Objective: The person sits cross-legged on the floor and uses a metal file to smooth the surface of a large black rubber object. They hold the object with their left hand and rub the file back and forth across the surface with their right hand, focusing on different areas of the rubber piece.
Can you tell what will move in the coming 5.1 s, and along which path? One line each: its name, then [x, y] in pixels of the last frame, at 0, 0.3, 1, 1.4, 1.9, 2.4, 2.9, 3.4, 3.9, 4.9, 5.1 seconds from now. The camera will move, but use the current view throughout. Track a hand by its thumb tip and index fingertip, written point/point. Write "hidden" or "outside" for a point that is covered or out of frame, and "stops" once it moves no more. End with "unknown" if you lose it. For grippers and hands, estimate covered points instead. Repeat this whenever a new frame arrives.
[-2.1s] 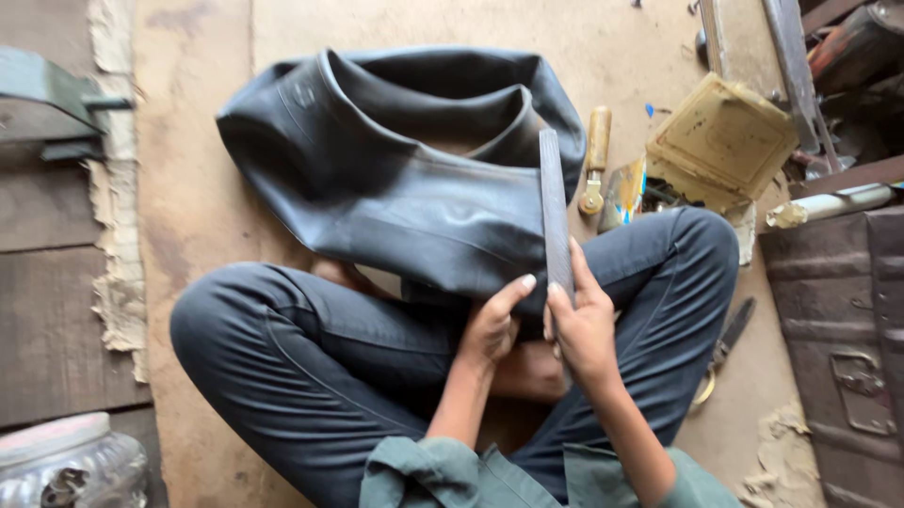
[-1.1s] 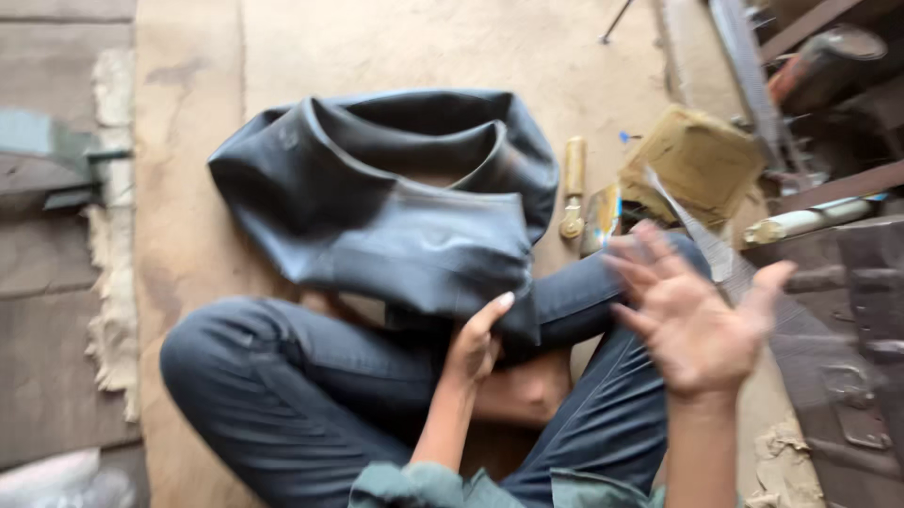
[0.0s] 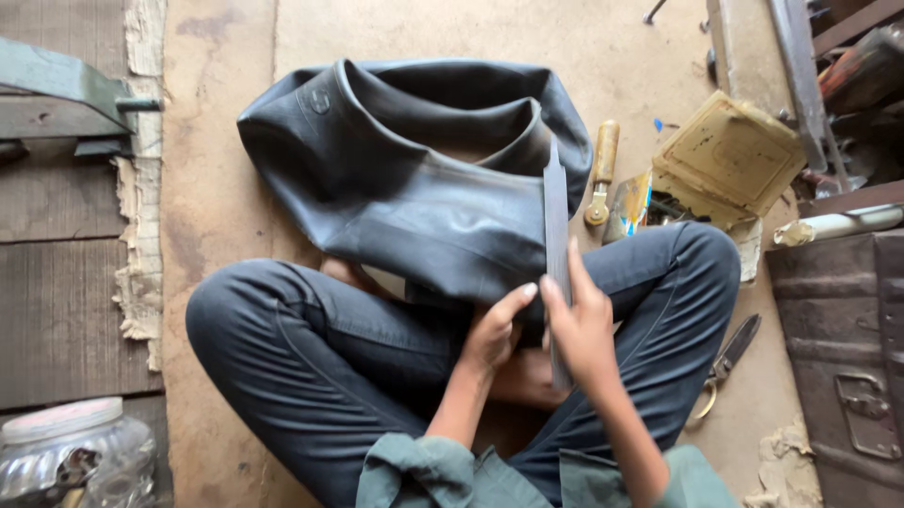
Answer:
flat metal file: [557, 261] [549, 323] [551, 273] [587, 284] [554, 247] [566, 229] [559, 248] [548, 284] [556, 294] [559, 272] [556, 262]
black rubber inner tube: [420, 183] [417, 181] [411, 182] [414, 187] [413, 185] [419, 180] [411, 184] [397, 185] [411, 179] [417, 175] [409, 177]
left hand: [531, 289]/[543, 279] [530, 279]/[540, 261] [528, 281]/[536, 263] [529, 275]/[535, 258] [534, 275]/[534, 252] [536, 273]/[543, 256] [533, 279]/[527, 256] [528, 277]/[533, 258] [531, 272]/[537, 254] [531, 273]/[539, 260] [532, 276]/[540, 263]
right hand: [545, 282]/[577, 234] [537, 371]/[574, 317] [546, 347]/[569, 301] [580, 360]/[597, 314] [551, 299]/[575, 258] [558, 290]/[580, 251] [559, 309]/[573, 269] [545, 365]/[560, 322] [552, 384]/[566, 336] [556, 367]/[576, 317] [549, 360]/[569, 314]

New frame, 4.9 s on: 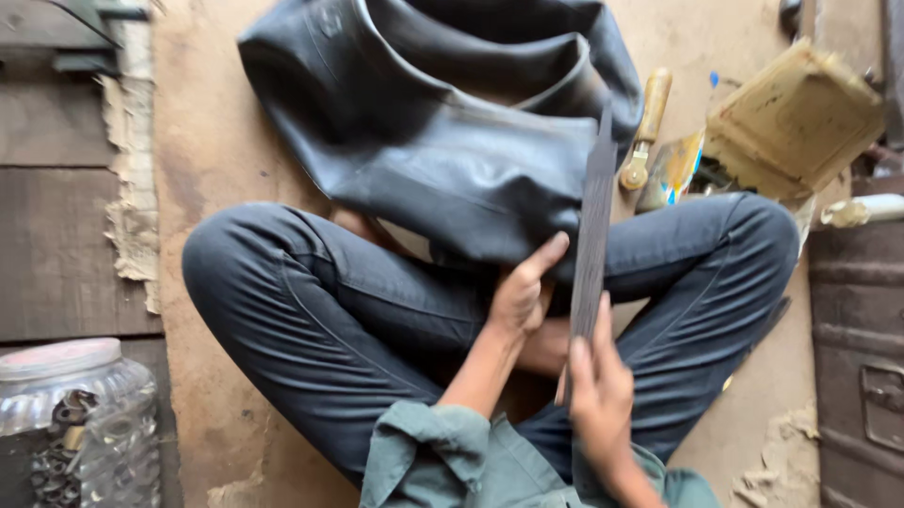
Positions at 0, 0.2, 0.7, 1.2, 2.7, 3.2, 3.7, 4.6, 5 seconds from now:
flat metal file: [592, 247] [590, 235] [595, 272] [655, 224] [599, 204] [609, 178] [592, 227] [602, 186] [596, 255]
black rubber inner tube: [444, 121] [434, 123] [435, 129] [447, 137] [445, 125] [439, 132] [434, 124] [445, 145] [440, 125]
right hand: [577, 348]/[605, 297] [570, 340]/[595, 293] [589, 361]/[612, 314] [653, 314]/[651, 262] [580, 305]/[609, 264] [617, 241]/[617, 203] [588, 330]/[610, 287] [610, 249]/[610, 213] [590, 357]/[612, 318]

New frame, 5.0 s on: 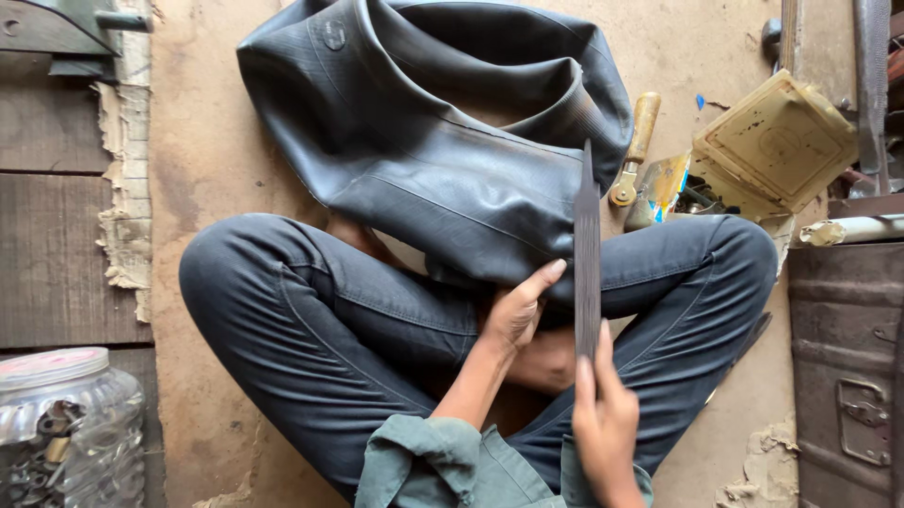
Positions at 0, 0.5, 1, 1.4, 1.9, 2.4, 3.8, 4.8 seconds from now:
flat metal file: [588, 268] [617, 297] [765, 327] [636, 306] [586, 228] [582, 218] [596, 271] [599, 255]
left hand: [557, 269]/[562, 253] [555, 262]/[545, 234] [553, 254]/[546, 239] [551, 259]/[545, 240] [558, 272]/[563, 259] [555, 273]/[561, 263] [555, 278]/[569, 265] [554, 277]/[562, 253]
right hand: [583, 368]/[604, 330] [623, 380]/[625, 335] [643, 407]/[639, 366] [625, 384]/[634, 342] [577, 292]/[601, 250] [573, 286]/[596, 242] [579, 347]/[605, 296] [593, 296]/[609, 248]

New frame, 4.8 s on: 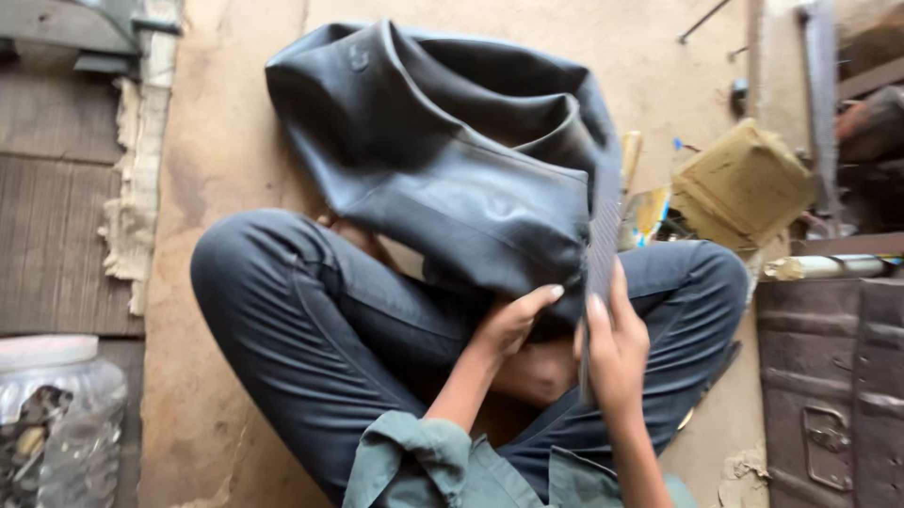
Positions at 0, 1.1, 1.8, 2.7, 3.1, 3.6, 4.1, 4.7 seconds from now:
flat metal file: [600, 265] [607, 292] [598, 315] [572, 268] [604, 367] [576, 323] [573, 287] [609, 304]
black rubber inner tube: [445, 164] [449, 168] [438, 170] [449, 154] [457, 154] [458, 151] [459, 145] [490, 179]
left hand: [554, 287]/[563, 264] [558, 293]/[559, 264] [551, 292]/[557, 275] [543, 284]/[552, 278] [551, 269]/[524, 238] [543, 271]/[526, 243] [542, 272]/[544, 256] [531, 307]/[493, 278]
right hand: [594, 304]/[610, 259] [596, 333]/[611, 290] [588, 369]/[615, 319] [567, 303]/[587, 257] [590, 409]/[621, 355] [569, 382]/[589, 334] [568, 334]/[586, 286] [606, 346]/[618, 301]

